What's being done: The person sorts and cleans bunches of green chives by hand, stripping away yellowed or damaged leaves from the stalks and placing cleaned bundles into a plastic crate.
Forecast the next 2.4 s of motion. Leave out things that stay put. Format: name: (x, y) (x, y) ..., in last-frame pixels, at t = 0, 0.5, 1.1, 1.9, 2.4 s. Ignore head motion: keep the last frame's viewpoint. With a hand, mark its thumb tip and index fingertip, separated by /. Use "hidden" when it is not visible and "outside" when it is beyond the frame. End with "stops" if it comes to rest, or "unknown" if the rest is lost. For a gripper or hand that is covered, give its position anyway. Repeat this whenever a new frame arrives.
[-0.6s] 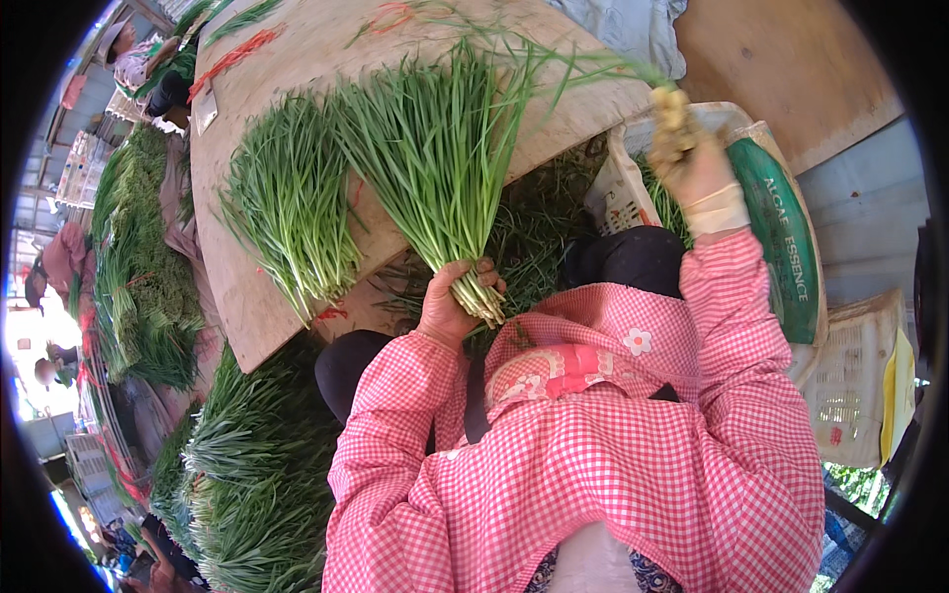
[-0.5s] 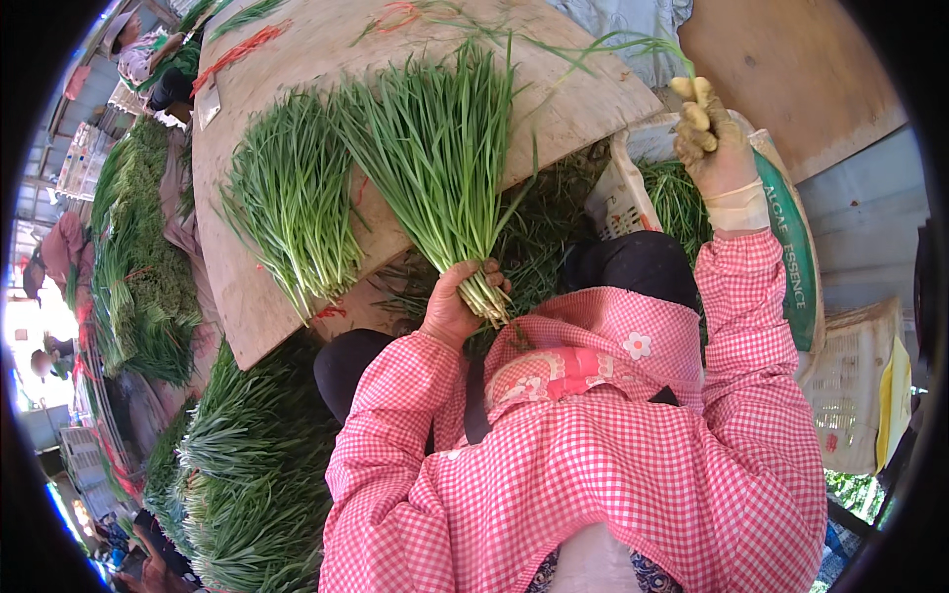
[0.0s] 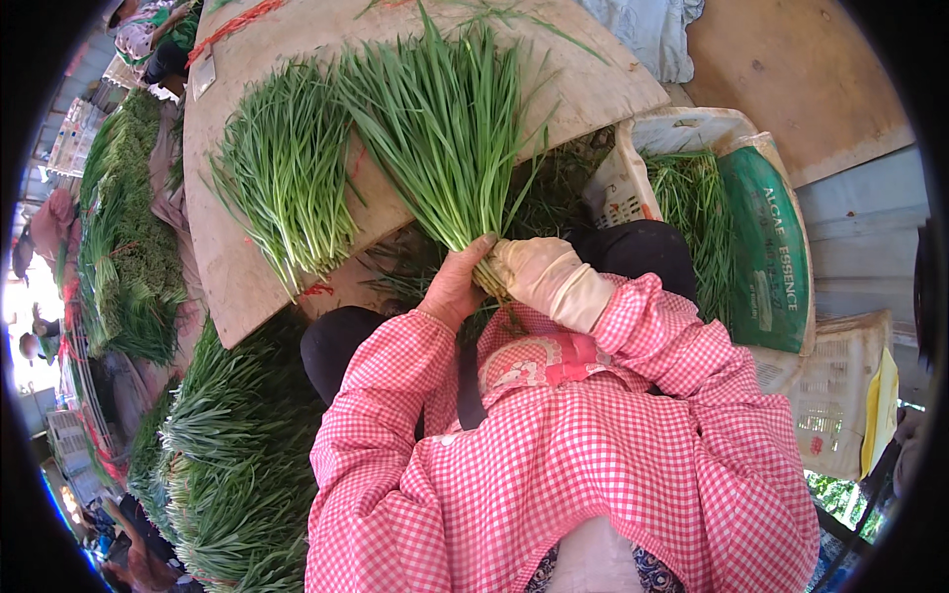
right hand: (497, 261)/(507, 261) (523, 269)/(526, 244) (499, 316)/(508, 333) (469, 151)/(489, 151) (501, 125)/(498, 131)

